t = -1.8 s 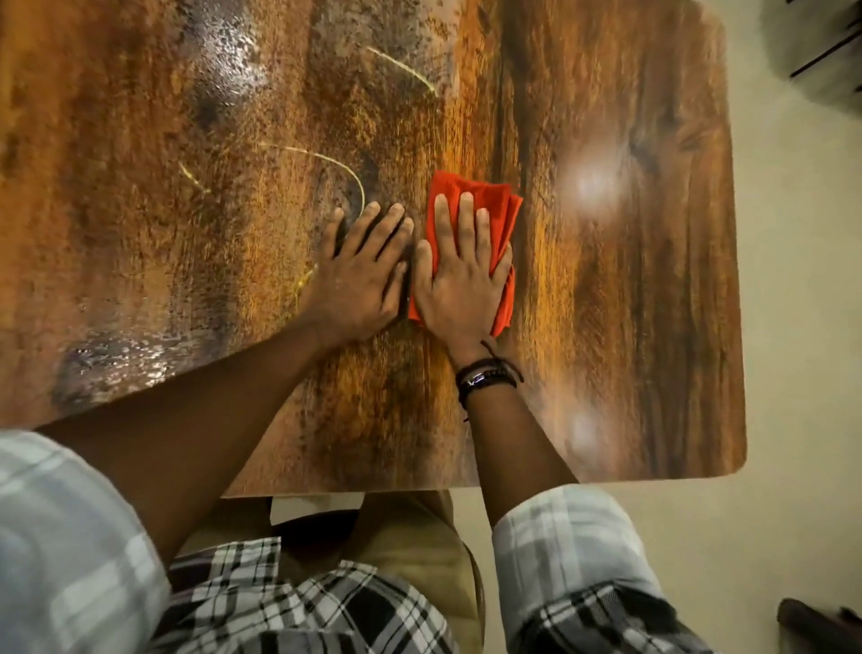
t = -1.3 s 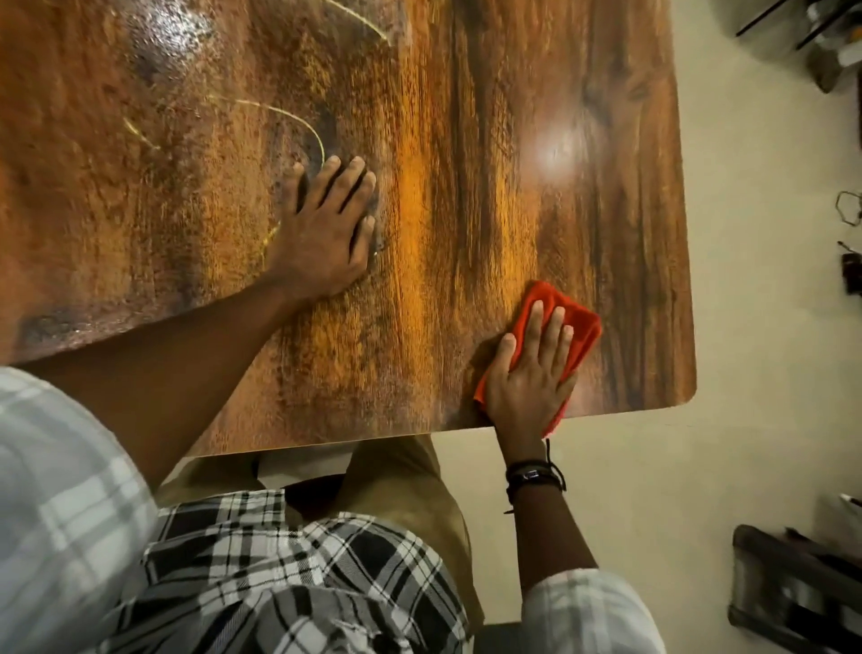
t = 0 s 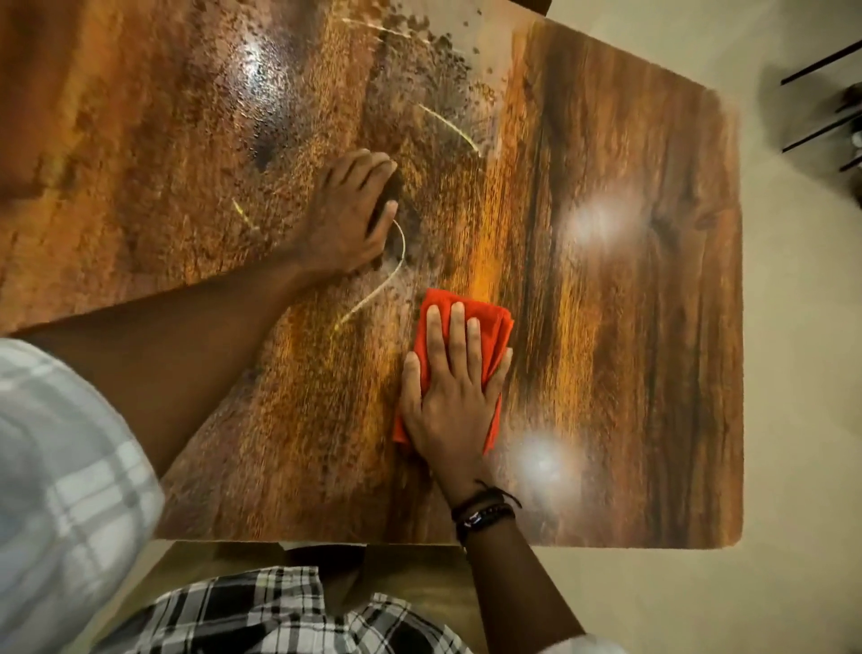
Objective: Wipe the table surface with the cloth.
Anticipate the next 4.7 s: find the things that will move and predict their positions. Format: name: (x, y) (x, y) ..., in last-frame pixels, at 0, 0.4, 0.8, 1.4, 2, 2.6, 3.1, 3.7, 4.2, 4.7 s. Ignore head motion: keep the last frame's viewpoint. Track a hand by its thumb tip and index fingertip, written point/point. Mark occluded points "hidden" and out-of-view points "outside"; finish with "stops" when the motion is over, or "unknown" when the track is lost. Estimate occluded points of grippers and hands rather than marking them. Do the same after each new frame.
folded red cloth: (454, 371) (453, 217) (455, 312) (497, 63) (524, 158) (457, 26) (445, 162) (432, 141) (410, 263) (392, 246)
left hand: (394, 201)/(386, 167) (390, 197)/(389, 161) (392, 201)/(384, 158) (393, 200)/(388, 157) (396, 199)/(390, 156) (392, 199)/(387, 153) (384, 195)/(375, 147) (380, 191)/(374, 154) (303, 306)/(309, 250) (303, 303)/(310, 252)
right hand: (415, 360)/(441, 313) (417, 197)/(445, 157) (420, 315)/(441, 265) (468, 44)/(488, 13) (498, 158)/(513, 113) (424, 3)/outside (414, 155)/(422, 104) (397, 131)/(410, 90) (375, 256)/(396, 202) (353, 240)/(377, 190)

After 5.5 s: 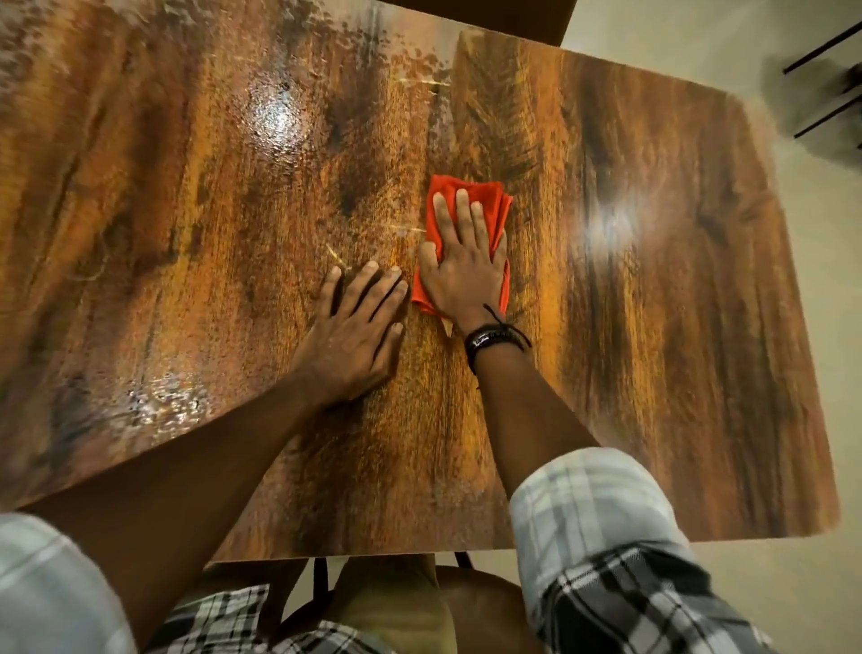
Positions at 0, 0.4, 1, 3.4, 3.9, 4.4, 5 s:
folded red cloth: (463, 249) (518, 442) (435, 503) (412, 38) (394, 228) (395, 126) (389, 263)
left hand: (396, 326)/(397, 282) (394, 326)/(401, 283) (393, 325)/(398, 283) (343, 195)/(337, 154) (341, 192)/(338, 155) stops
right hand: (429, 245)/(445, 198) (490, 444)/(507, 386) (398, 503)/(424, 440) (384, 7)/outside (361, 231)/(366, 181) (364, 116)/(376, 75) (356, 259)/(368, 211)

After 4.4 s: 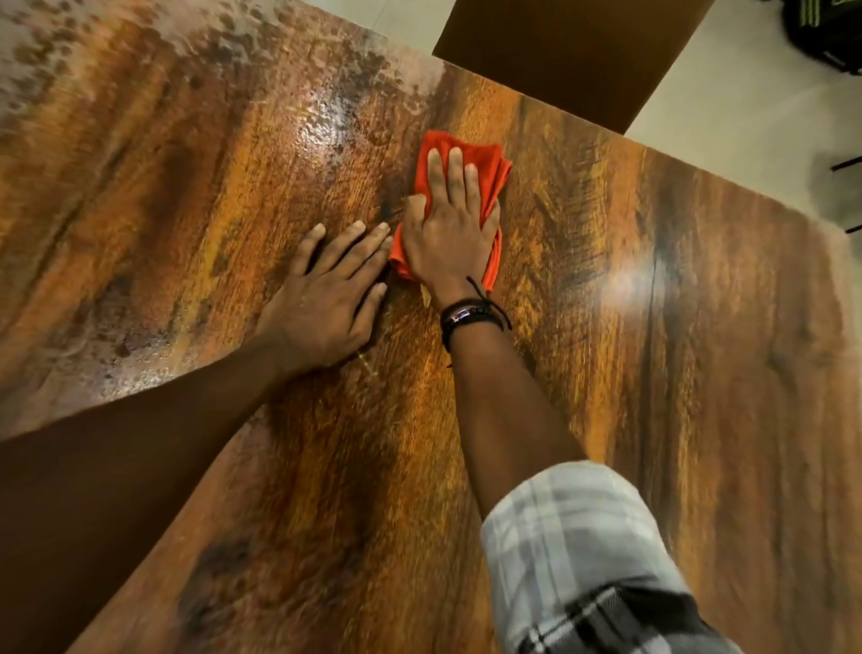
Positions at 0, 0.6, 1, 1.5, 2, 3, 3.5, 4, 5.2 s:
folded red cloth: (451, 212) (421, 382) (446, 242) (341, 583) (372, 372) outside (268, 538) (248, 629) (300, 468)
left hand: (379, 287)/(382, 240) (375, 284)/(380, 237) (375, 288)/(382, 239) (244, 450)/(252, 384) (240, 464)/(245, 397) (231, 465)/(244, 400) (211, 460)/(238, 399) (208, 374)/(220, 329) (230, 291)/(233, 240)
right hand: (419, 198)/(440, 154) (383, 370)/(407, 314) (409, 229)/(435, 184) (299, 567)/(338, 501) (330, 355)/(363, 299) (335, 641)/(384, 575) (215, 521)/(265, 458) (200, 618)/(249, 549) (257, 456)/(298, 390)

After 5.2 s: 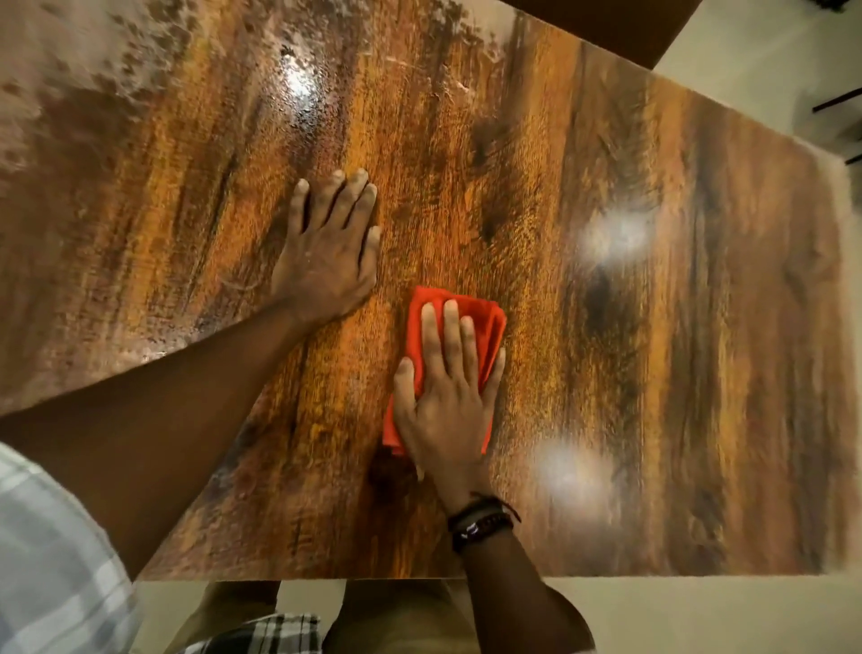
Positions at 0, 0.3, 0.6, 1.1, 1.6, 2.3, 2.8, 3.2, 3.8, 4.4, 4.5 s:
folded red cloth: (444, 373) (482, 181) (484, 119) (536, 115) (457, 104) (410, 48) (427, 204) (427, 101) (417, 279) (388, 288) (365, 390)
left hand: (373, 230)/(363, 186) (375, 230)/(367, 185) (371, 231)/(366, 185) (368, 230)/(359, 183) (369, 227)/(363, 182) (355, 219)/(342, 174) (350, 220)/(338, 176) (353, 223)/(343, 174) (350, 214)/(345, 179) (281, 271)/(290, 230) (245, 315)/(251, 264)
right hand: (408, 367)/(434, 312) (451, 161)/(479, 123) (452, 107)/(476, 67) (513, 94)/(536, 66) (424, 95)/(432, 47) (372, 39)/outside (391, 196)/(405, 143) (394, 90)/(412, 44) (382, 276)/(396, 221) (345, 295)/(361, 237) (319, 397)/(336, 330)

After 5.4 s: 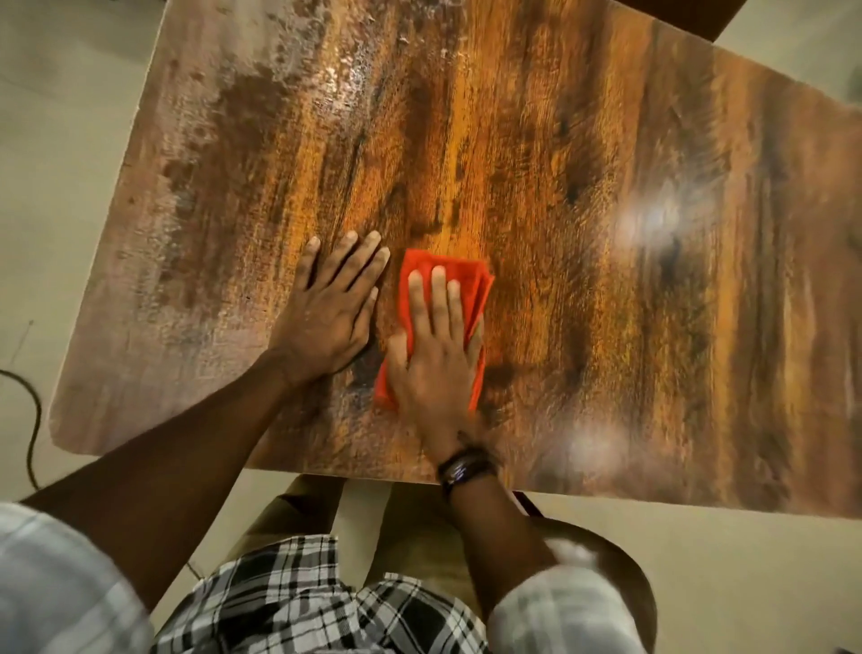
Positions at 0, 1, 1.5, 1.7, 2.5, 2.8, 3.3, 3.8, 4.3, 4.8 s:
folded red cloth: (436, 333) (419, 430) (452, 331) (439, 403) (444, 134) (427, 264) (482, 29) (514, 53) (411, 1) (439, 140)
left hand: (372, 294)/(379, 248) (371, 292)/(377, 250) (381, 281)/(376, 246) (361, 181)/(345, 147) (352, 151)/(344, 112) (347, 147)/(344, 110) (348, 148)/(345, 111) (351, 144)/(348, 110) (345, 147)/(338, 101) (342, 147)/(333, 109)
right hand: (399, 335)/(423, 280) (384, 430)/(403, 368) (421, 334)/(440, 283) (406, 403)/(429, 347) (410, 128)/(427, 79) (397, 271)/(402, 210) (452, 7)/outside (488, 30)/outside outside (407, 138)/(422, 90)

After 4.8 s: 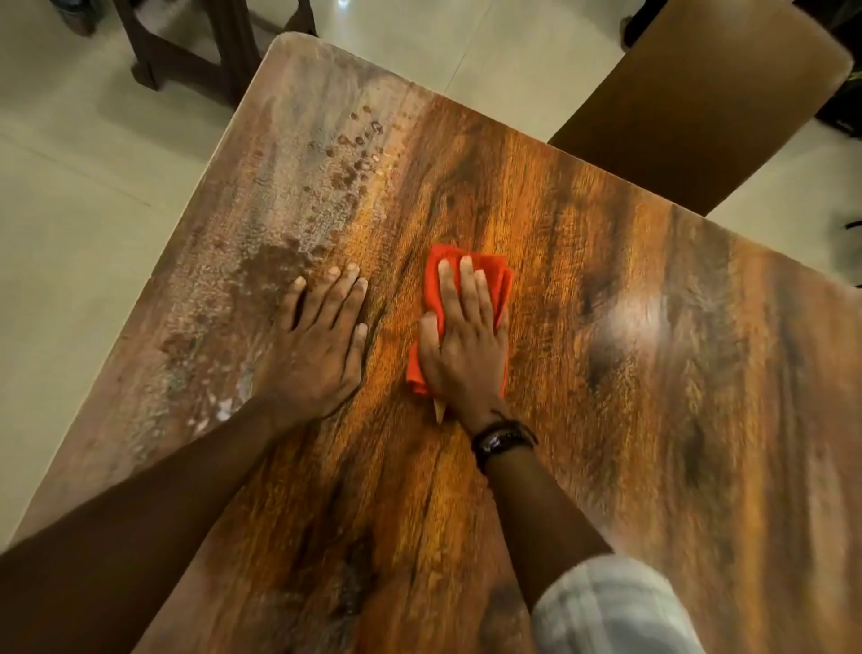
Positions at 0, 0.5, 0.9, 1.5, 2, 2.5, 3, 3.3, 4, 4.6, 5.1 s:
folded red cloth: (461, 322) (446, 320) (455, 381) (368, 591) (407, 440) outside (285, 501) (280, 635) (399, 208) (431, 174) (279, 120)
left hand: (359, 327)/(354, 282) (360, 327)/(359, 282) (361, 326)/(360, 280) (187, 434)/(178, 369) (192, 437)/(148, 358) (185, 429)/(143, 357) (185, 437)/(149, 363) (174, 322)/(142, 291) (187, 248)/(172, 210) (185, 239)/(180, 208) (185, 241)/(179, 210)
right hand: (428, 320)/(448, 269) (413, 318)/(429, 264) (422, 380)/(441, 323) (330, 591)/(368, 520) (374, 434)/(410, 377) outside/(292, 581) (242, 503)/(287, 438) (241, 628)/(299, 555) (367, 188)/(396, 158) (406, 153)/(433, 123) (238, 112)/(244, 68)

